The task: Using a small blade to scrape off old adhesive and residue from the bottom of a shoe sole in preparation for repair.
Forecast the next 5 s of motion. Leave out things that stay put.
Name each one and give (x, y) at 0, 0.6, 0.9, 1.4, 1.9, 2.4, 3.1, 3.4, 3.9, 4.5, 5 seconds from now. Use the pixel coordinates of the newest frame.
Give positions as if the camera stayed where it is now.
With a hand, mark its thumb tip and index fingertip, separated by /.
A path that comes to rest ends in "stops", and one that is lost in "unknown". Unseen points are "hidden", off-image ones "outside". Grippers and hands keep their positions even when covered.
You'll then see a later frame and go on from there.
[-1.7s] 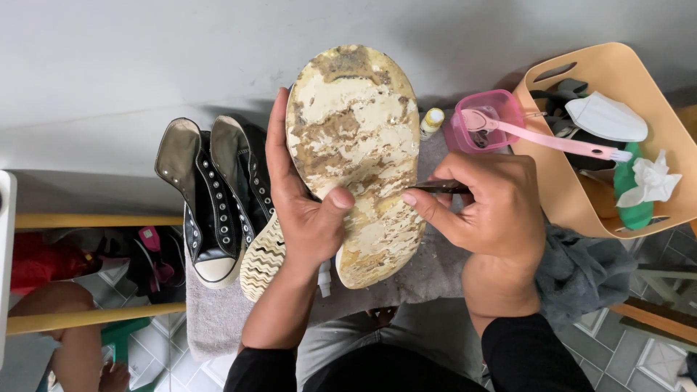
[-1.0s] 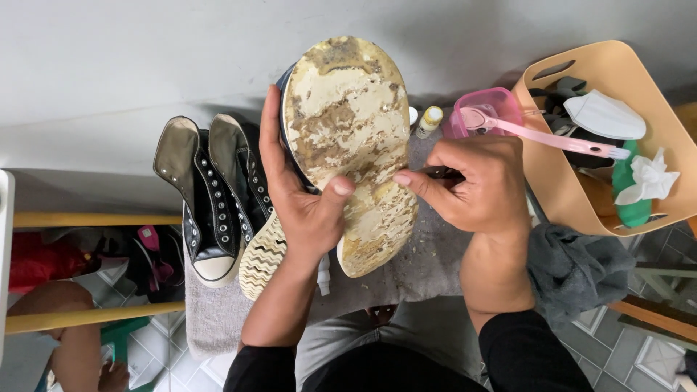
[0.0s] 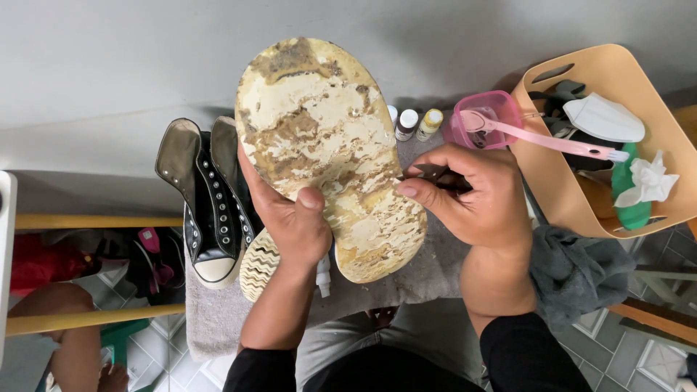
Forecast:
blue sneaker with worn cream sole: (332, 158) (327, 162) (329, 161) (331, 163) (323, 154) (319, 162) (337, 166) (344, 166) (311, 164) (323, 171) (342, 178)
small dark-handled blade: (436, 175) (435, 182) (438, 181) (447, 182) (445, 176) (439, 186) (459, 187) (503, 140) (407, 182) (410, 214) hidden
left hand: (304, 198)/(247, 129) (318, 194)/(236, 152) (321, 183)/(243, 139) (331, 194)/(249, 142) (345, 217)/(236, 146) (326, 201)/(227, 147) (334, 194)/(253, 130) (329, 172)/(269, 111) (293, 173)/(233, 124) (308, 186)/(239, 120) (329, 190)/(272, 114)
right hand: (400, 187)/(414, 173) (402, 174)/(416, 184) (404, 170)/(417, 183) (407, 174)/(421, 188) (403, 176)/(422, 191) (396, 178)/(420, 184) (419, 180)/(425, 177) (459, 129)/(464, 140) (410, 192)/(411, 191) (409, 217)/(418, 196) (393, 197)/(405, 194)

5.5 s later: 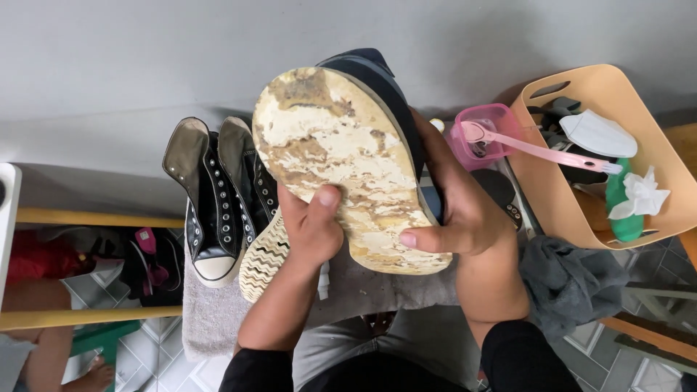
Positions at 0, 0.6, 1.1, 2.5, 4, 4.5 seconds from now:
blue sneaker with worn cream sole: (354, 166) (394, 131) (408, 123) (399, 125) (394, 136) (391, 136)
left hand: (328, 184)/(302, 144) (396, 192)/(387, 184) (390, 188)/(384, 185) (379, 191)/(374, 186) (382, 178)/(378, 177) (391, 183)/(382, 178)
right hand: (407, 234)/(394, 108) (390, 203)/(464, 94) (382, 199)/(474, 108) (372, 204)/(466, 113) (383, 207)/(445, 110) (391, 202)/(449, 106)

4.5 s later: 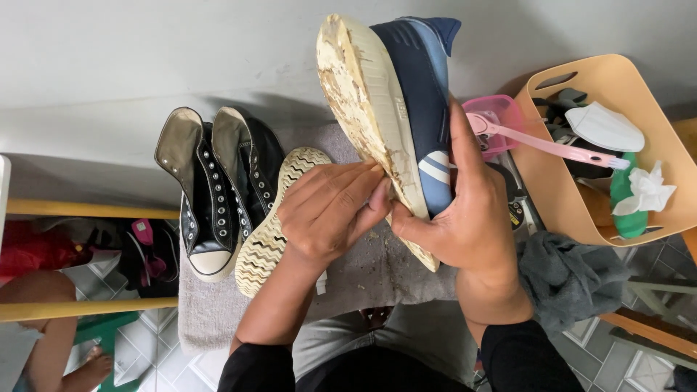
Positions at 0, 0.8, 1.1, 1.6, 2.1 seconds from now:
blue sneaker with worn cream sole: (392, 131) (385, 128) (409, 137) (411, 202) (637, 255)
detached cream outsole with zigzag tread: (273, 221) (273, 221) (273, 221) (298, 217) (302, 236)
left hand: (391, 182)/(382, 176) (382, 172)/(378, 168) (324, 162)/(321, 148) (313, 262)/(273, 199) (305, 258)/(256, 197)
right hand: (391, 200)/(454, 99) (392, 200)/(446, 98) (414, 198)/(471, 97) (423, 258)/(460, 190) (652, 298)/outside

